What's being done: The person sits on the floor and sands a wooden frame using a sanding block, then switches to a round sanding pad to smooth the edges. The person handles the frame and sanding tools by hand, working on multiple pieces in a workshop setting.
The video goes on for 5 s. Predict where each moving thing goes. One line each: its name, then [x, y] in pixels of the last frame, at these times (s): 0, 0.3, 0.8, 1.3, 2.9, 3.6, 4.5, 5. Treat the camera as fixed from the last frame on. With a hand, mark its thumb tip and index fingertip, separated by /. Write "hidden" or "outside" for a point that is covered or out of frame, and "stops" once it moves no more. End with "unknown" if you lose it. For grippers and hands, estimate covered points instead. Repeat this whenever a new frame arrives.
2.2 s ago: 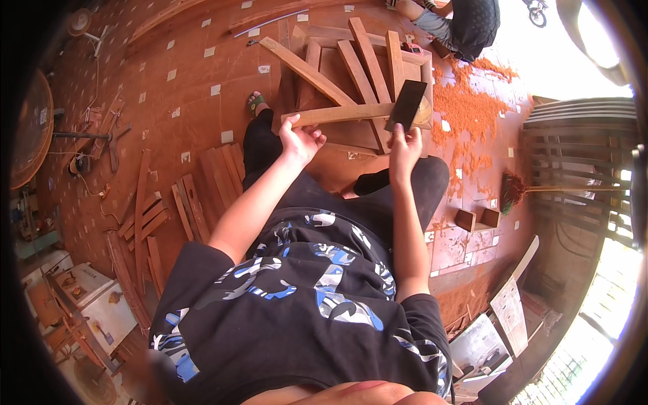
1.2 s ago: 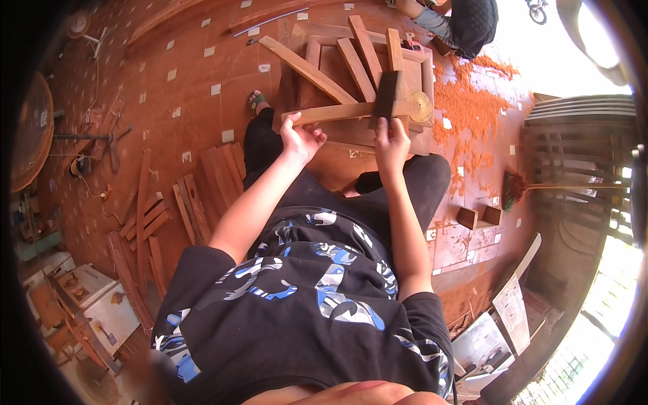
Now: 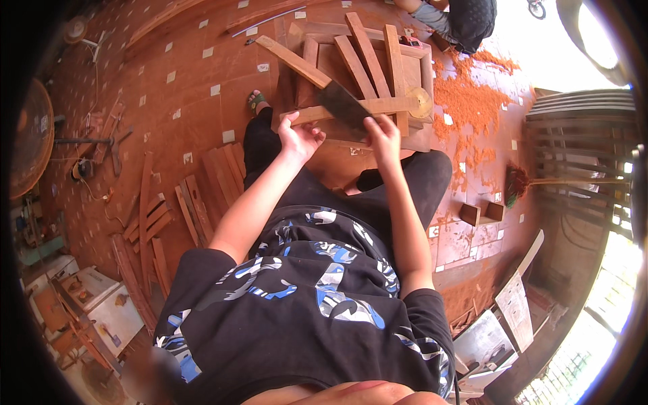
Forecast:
curved wooden slat: [359, 107] [348, 109] [358, 107] [348, 108] [348, 112] [347, 109] [349, 109] [337, 110]
dark rectangular sanding block: [344, 105] [418, 103] [338, 107] [413, 101] [410, 103] [378, 102] [409, 99] [350, 105]
right hand: [366, 118]/[366, 127] [424, 119]/[418, 126] [351, 127]/[355, 132] [407, 119]/[405, 123] [416, 121]/[412, 128] [394, 118]/[392, 124] [414, 119]/[409, 125] [373, 119]/[371, 125]

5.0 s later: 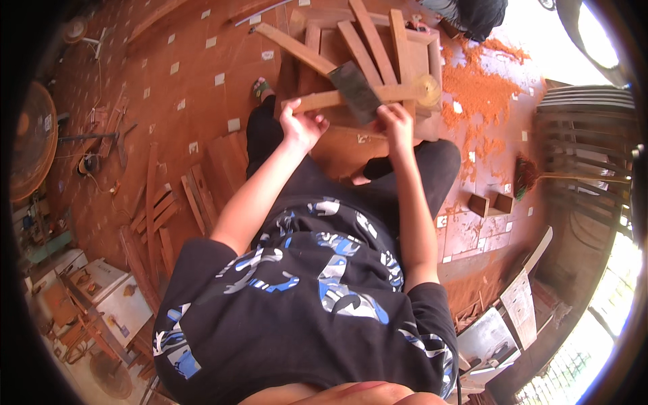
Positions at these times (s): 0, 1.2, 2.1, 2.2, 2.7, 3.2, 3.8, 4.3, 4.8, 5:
curved wooden slat: [342, 97] [352, 96] [350, 96] [340, 98] [355, 96] [357, 95] [356, 94] [345, 95] [372, 92] [341, 95]
dark rectangular sanding block: [355, 92] [408, 83] [393, 87] [360, 91] [404, 90] [430, 91] [420, 90] [365, 93] [356, 91] [357, 95]
left hand: [297, 100]/[311, 99] [299, 99]/[316, 96] [300, 98]/[317, 93] [300, 98]/[320, 96] stops
right hand: [380, 107]/[377, 113] [403, 104]/[402, 113] [386, 110]/[386, 121] [361, 115]/[364, 126] [399, 113]/[396, 121] [424, 112]/[422, 120] [425, 112]/[423, 119] [388, 108]/[388, 116] [360, 117]/[364, 127] [382, 111]/[383, 119]

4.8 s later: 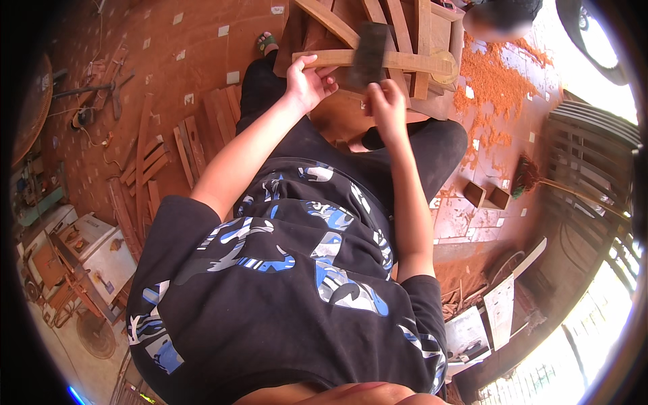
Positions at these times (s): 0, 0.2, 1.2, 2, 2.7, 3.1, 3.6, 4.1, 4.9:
curved wooden slat: [387, 60] [352, 58] [368, 58] [365, 58] [365, 59] [379, 60] [364, 58] stops
dark rectangular sanding block: [370, 56] [370, 60] [449, 72] [449, 76] [430, 75] [352, 65] [385, 56] [428, 64] [414, 57]
right hand: [370, 83]/[373, 94] [394, 80]/[394, 89] [444, 92]/[440, 97] [431, 86]/[426, 95] [450, 95]/[445, 97] [379, 81]/[381, 86] [400, 80]/[400, 84] [438, 89]/[435, 91] [419, 82]/[417, 85]

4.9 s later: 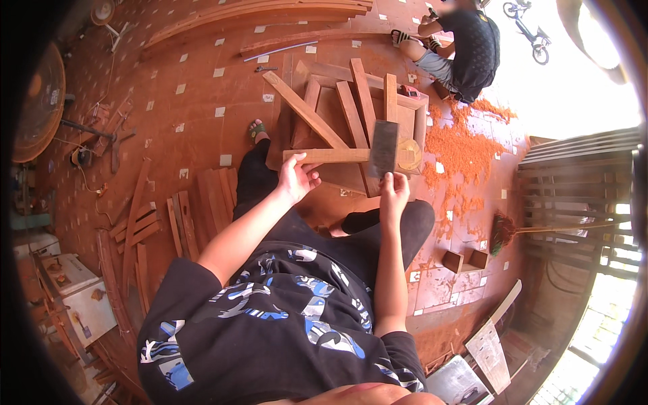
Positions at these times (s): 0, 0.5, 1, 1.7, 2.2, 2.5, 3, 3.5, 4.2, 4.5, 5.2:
curved wooden slat: [344, 155] [356, 156] [347, 156] [351, 157] [343, 157] [349, 158] [319, 151] [289, 113] [346, 144] [343, 149] [348, 151]
dark rectangular sanding block: [384, 149] [338, 152] [393, 155] [388, 149] [375, 150] [311, 169] [411, 114] [381, 130] stops
round sanding pad: [408, 155] [408, 155] [408, 155] [408, 155] [408, 155] [408, 155] [408, 155] [408, 155] [414, 155] [409, 151] [433, 151]
left hand: [302, 153]/[314, 154] [311, 152]/[315, 157] [315, 151]/[324, 164] [354, 173]/[373, 149] [308, 170]/[303, 152] [304, 171]/[298, 158] [262, 146]/[268, 156] [240, 147]/[249, 149] [281, 151]/[289, 157] [284, 153]/[289, 159] [299, 155]/[302, 161]
right hand: [388, 171]/[387, 174] [347, 167]/[357, 164] [401, 175]/[402, 176] [383, 172]/[395, 157] [371, 183]/[371, 158] [331, 195]/[315, 178] [411, 137]/[415, 120] [365, 156]/[367, 137] [401, 154]/[428, 153] [398, 153]/[424, 154] [429, 156]/[433, 150]

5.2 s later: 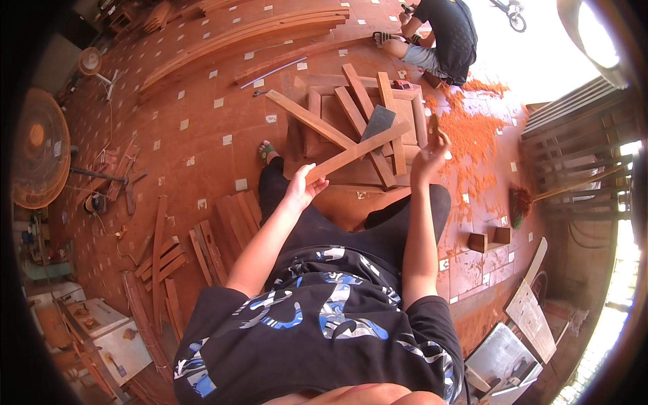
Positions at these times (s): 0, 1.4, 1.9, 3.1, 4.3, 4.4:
curved wooden slat: [356, 151] [368, 155] [370, 155] [346, 158] hidden hidden
round sanding pad: [433, 133] [349, 163] [357, 161] [400, 146] [335, 171] [332, 170]
left hand: [311, 162]/[314, 168] [299, 155]/[312, 164] [298, 157]/[303, 161] [289, 158]/[295, 163] [325, 165]/[326, 159] [321, 164]/[322, 160]
right hand: [432, 140]/[435, 133] [357, 167]/[357, 170] [367, 163]/[368, 164] [402, 151]/[399, 153] [368, 172]/[377, 152] [370, 172]/[381, 152]

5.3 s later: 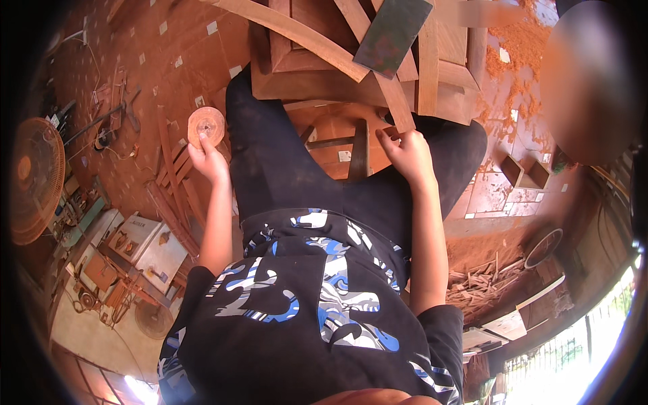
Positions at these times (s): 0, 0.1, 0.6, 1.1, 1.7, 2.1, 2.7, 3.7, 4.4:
curved wooden slat: hidden hidden hidden [289, 105] [304, 102] [290, 104] [183, 128] [346, 46] [362, 51]
left hand: [200, 135]/[201, 133] [201, 135]/[202, 132] [272, 137]/[271, 137] [326, 115]/[333, 118] [298, 103]/[295, 115] [292, 106]/[284, 113] [185, 130]/[173, 130] [272, 59]/[279, 52] [276, 68]/[286, 65]
right hand: [381, 132]/[386, 136] [378, 137]/[386, 135] [353, 133]/[360, 127] [329, 113]/[336, 115] [336, 104]/[342, 106] [347, 116]/[352, 117] [366, 124]/[367, 120] [370, 114]/[366, 100] [338, 70]/[327, 42]

